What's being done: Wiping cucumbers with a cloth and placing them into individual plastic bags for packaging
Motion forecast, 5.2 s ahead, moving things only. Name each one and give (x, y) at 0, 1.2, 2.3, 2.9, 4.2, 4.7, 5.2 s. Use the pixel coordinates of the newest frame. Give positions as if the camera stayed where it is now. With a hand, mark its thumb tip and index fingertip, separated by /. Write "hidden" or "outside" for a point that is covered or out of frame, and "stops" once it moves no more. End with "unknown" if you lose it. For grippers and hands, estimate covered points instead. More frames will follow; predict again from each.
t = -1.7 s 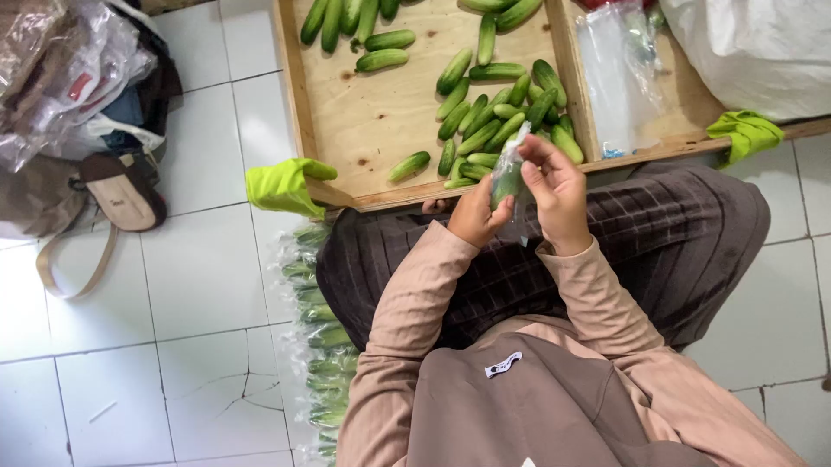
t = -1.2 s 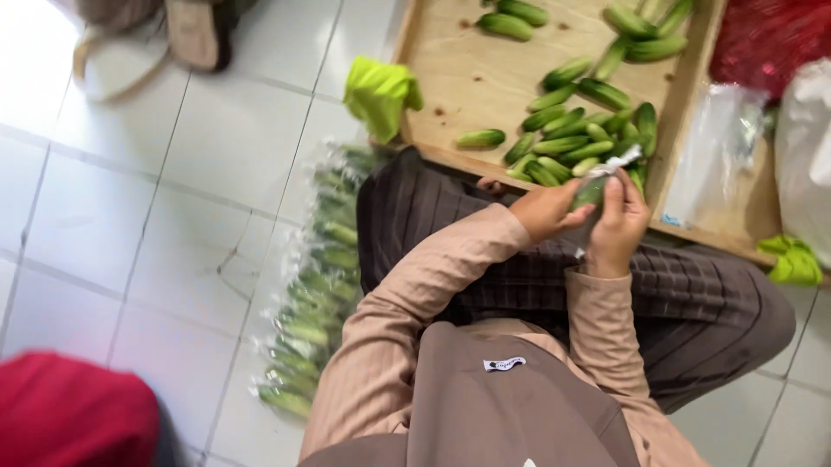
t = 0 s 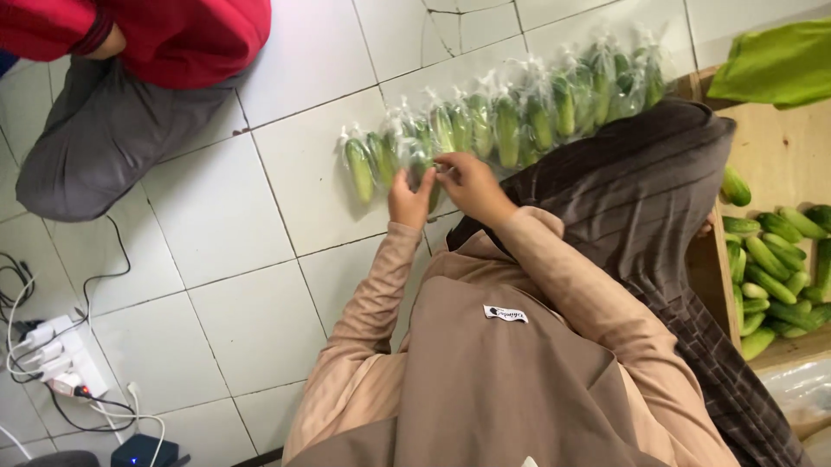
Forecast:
cucumber in knotted clear bag: (418, 166) (369, 155) (388, 192) (388, 192) hidden hidden hidden
lime green cloth: (776, 65) (776, 65) (763, 93) (806, 223) (632, 261) (650, 262) (646, 263)
pale-tipped cucumber: outside outside outside outside outside (808, 175) (742, 218)
dark green cucumber: outside outside outside outside outside outside (766, 223)
left hand: (437, 169)/(421, 174) (382, 160)/(360, 153) (534, 130)/(527, 102) (716, 178)/(742, 147) (802, 204)/outside (791, 189)/(826, 172) (732, 230)/(743, 209)
right hand: (435, 175)/(434, 159) (421, 185)/(415, 168) (803, 113)/(799, 118) outside/(826, 275) (678, 265)/(675, 263) (685, 267)/(681, 266) (702, 271)/(693, 269)

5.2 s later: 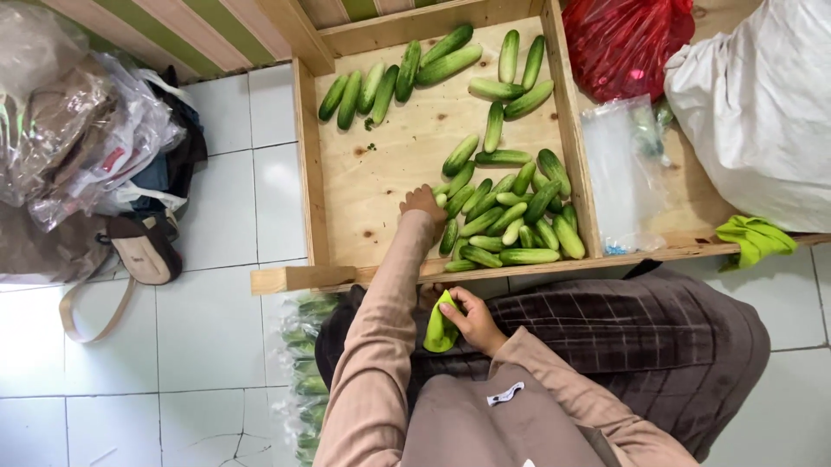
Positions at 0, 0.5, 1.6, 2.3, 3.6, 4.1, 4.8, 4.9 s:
lime green cloth: (441, 324) (442, 318) (483, 299) (484, 294) (487, 291) (470, 298) stops
pale-tipped cucumber: (431, 204) (436, 217) (446, 269) (462, 309) (476, 291) (466, 281) (467, 273) (469, 270)
dark green cucumber: (434, 195) hidden (381, 153) stops
left hand: (442, 210)/(428, 195) (426, 211)/(423, 206) (451, 285)/(444, 254) (481, 312)/(476, 284) (470, 298)/(485, 290) (462, 282)/(474, 291) (469, 265)/(464, 268) (457, 263)/(451, 264)
right hand: (442, 303)/(442, 306) (440, 299)/(441, 300) (498, 310)/(493, 317) (503, 277)/(496, 279) (517, 270)/(498, 272) (475, 286)/(476, 254) (472, 283)/(466, 261) (471, 283)/(470, 259)

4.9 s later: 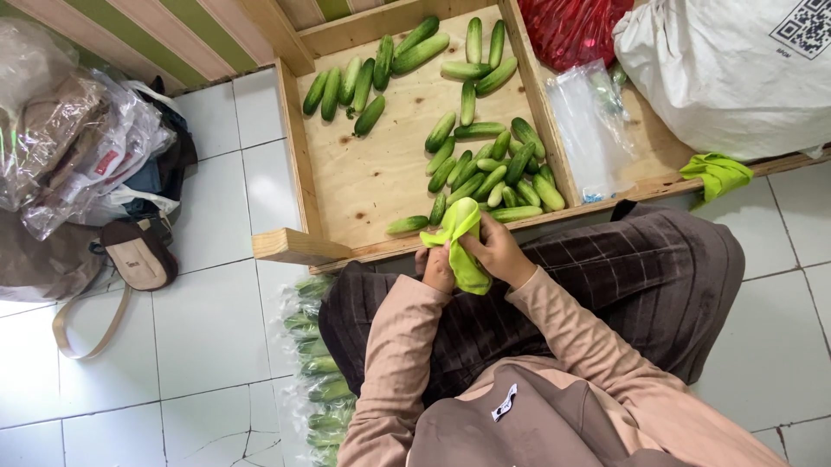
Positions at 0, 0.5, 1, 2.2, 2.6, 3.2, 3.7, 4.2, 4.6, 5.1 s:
lime green cloth: (461, 243) (467, 252) (472, 264) (464, 259) (466, 260) (473, 251) (454, 250) (456, 218) (460, 229) (479, 232)
pale-tipped cucumber: (458, 233) (464, 220) (454, 231) (439, 226) (437, 230) (446, 234) (439, 233) (440, 226) (460, 235) (481, 228)
left hand: (448, 237)/(442, 240) (430, 226)/(438, 243) (452, 235)/(456, 213) (435, 229)/(427, 209) (435, 232)/(423, 214) (463, 240)/(427, 232) (450, 238)/(425, 229) (443, 234)/(437, 230) (451, 235)/(455, 236) (461, 231)/(469, 244)
right hand: (461, 234)/(458, 213) (466, 225)/(459, 228) (457, 227)/(451, 238) (471, 219)/(455, 234) (482, 224)/(462, 233) (475, 233)/(470, 224) (447, 254)/(449, 228) (449, 246)/(446, 230) (458, 248)/(464, 229) (492, 206)/(485, 207)

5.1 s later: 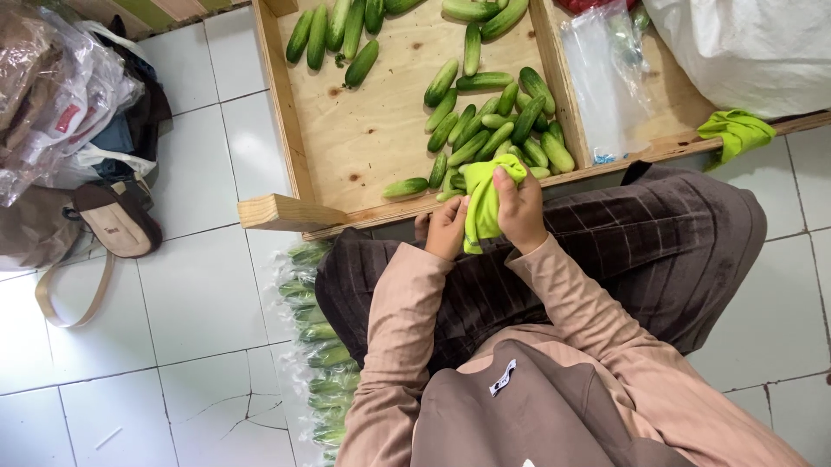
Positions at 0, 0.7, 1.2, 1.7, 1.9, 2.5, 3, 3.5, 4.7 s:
lime green cloth: (487, 197) (482, 187) (464, 205) (486, 201) (480, 202) (471, 195) (467, 249) (466, 239) (472, 209)
pale-tipped cucumber: (488, 192) (482, 187) (453, 186) (503, 182) (495, 184) (503, 186) (460, 198) (431, 199) (444, 194)
left hand: (466, 195)/(474, 209) (473, 210)/(462, 175) (422, 199)/(445, 176) (483, 215)/(493, 204) (467, 216)/(482, 218) (460, 201)/(461, 200) (457, 199)/(467, 181) (432, 195)/(421, 178) (448, 199)/(424, 191)
right hand: (503, 168)/(494, 169) (504, 164)/(493, 167) (462, 207)/(466, 190) (509, 179)/(499, 185) (510, 180)/(494, 194) (475, 197)/(484, 177) (472, 196)/(457, 216) (455, 204)/(449, 211) (469, 202)/(477, 194)

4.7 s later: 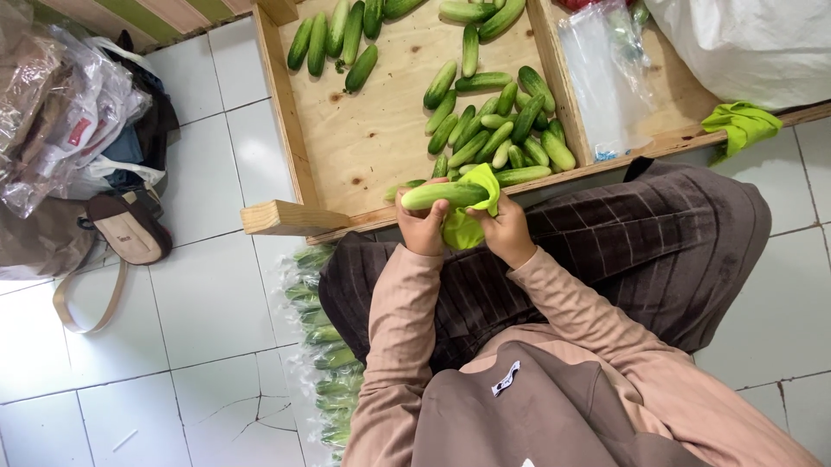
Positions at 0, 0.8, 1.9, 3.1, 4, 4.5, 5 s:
lime green cloth: (471, 210) (453, 196) (466, 209) (475, 239) (466, 237) (462, 248) (459, 242)
pale-tipped cucumber: (443, 196) (452, 207) (463, 207) (454, 204) (428, 208) (420, 212) (425, 215)
left hand: (447, 201)/(423, 194) (471, 208)/(453, 196) (439, 201)/(457, 221) (454, 206)/(459, 176) (438, 195)/(415, 205) (426, 197)/(410, 205) (411, 199)/(404, 205)
right hand: (468, 203)/(476, 196) (456, 213)/(455, 181) (483, 187)/(469, 182) (463, 182)/(459, 205) (443, 216)/(440, 213) (426, 221)/(434, 228) (470, 197)/(449, 215)

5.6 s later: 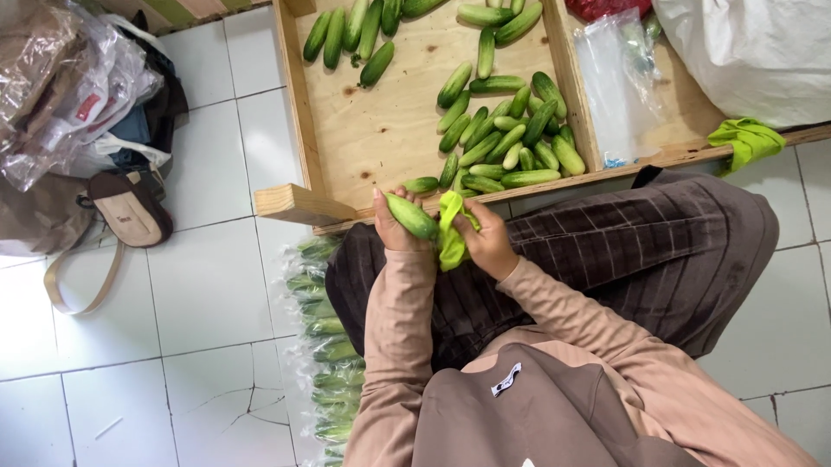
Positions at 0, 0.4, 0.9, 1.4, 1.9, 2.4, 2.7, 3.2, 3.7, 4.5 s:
lime green cloth: (452, 230) (420, 201) (325, 195) (302, 202) (290, 209) stops
pale-tipped cucumber: (410, 215) (390, 236) (286, 257) (280, 253) (462, 192) (638, 166) (711, 150) (686, 146) (696, 134) (729, 171)
clear plastic bag: (614, 88) (614, 88) (614, 88) (614, 88) (614, 88) (614, 88) (614, 88) (614, 88) (644, 78) (690, 161)
left hand: (373, 191)/(391, 192) (419, 228)/(398, 208) (293, 235)/(289, 234) (283, 229)/(275, 234) (486, 179)/(473, 177) (606, 143)/(623, 135) (603, 165)/(603, 158) (592, 172)/(610, 134) (632, 134)/(624, 129) (621, 182)/(604, 194)
right hand: (454, 215)/(448, 201) (413, 213)/(414, 186) (275, 204)/(273, 191) (296, 197)/(292, 193) (476, 195)/(451, 193) (634, 177)/(638, 165) (700, 161)/(711, 158) (677, 158)/(689, 154) (688, 146)/(698, 143) (696, 165)/(704, 169)

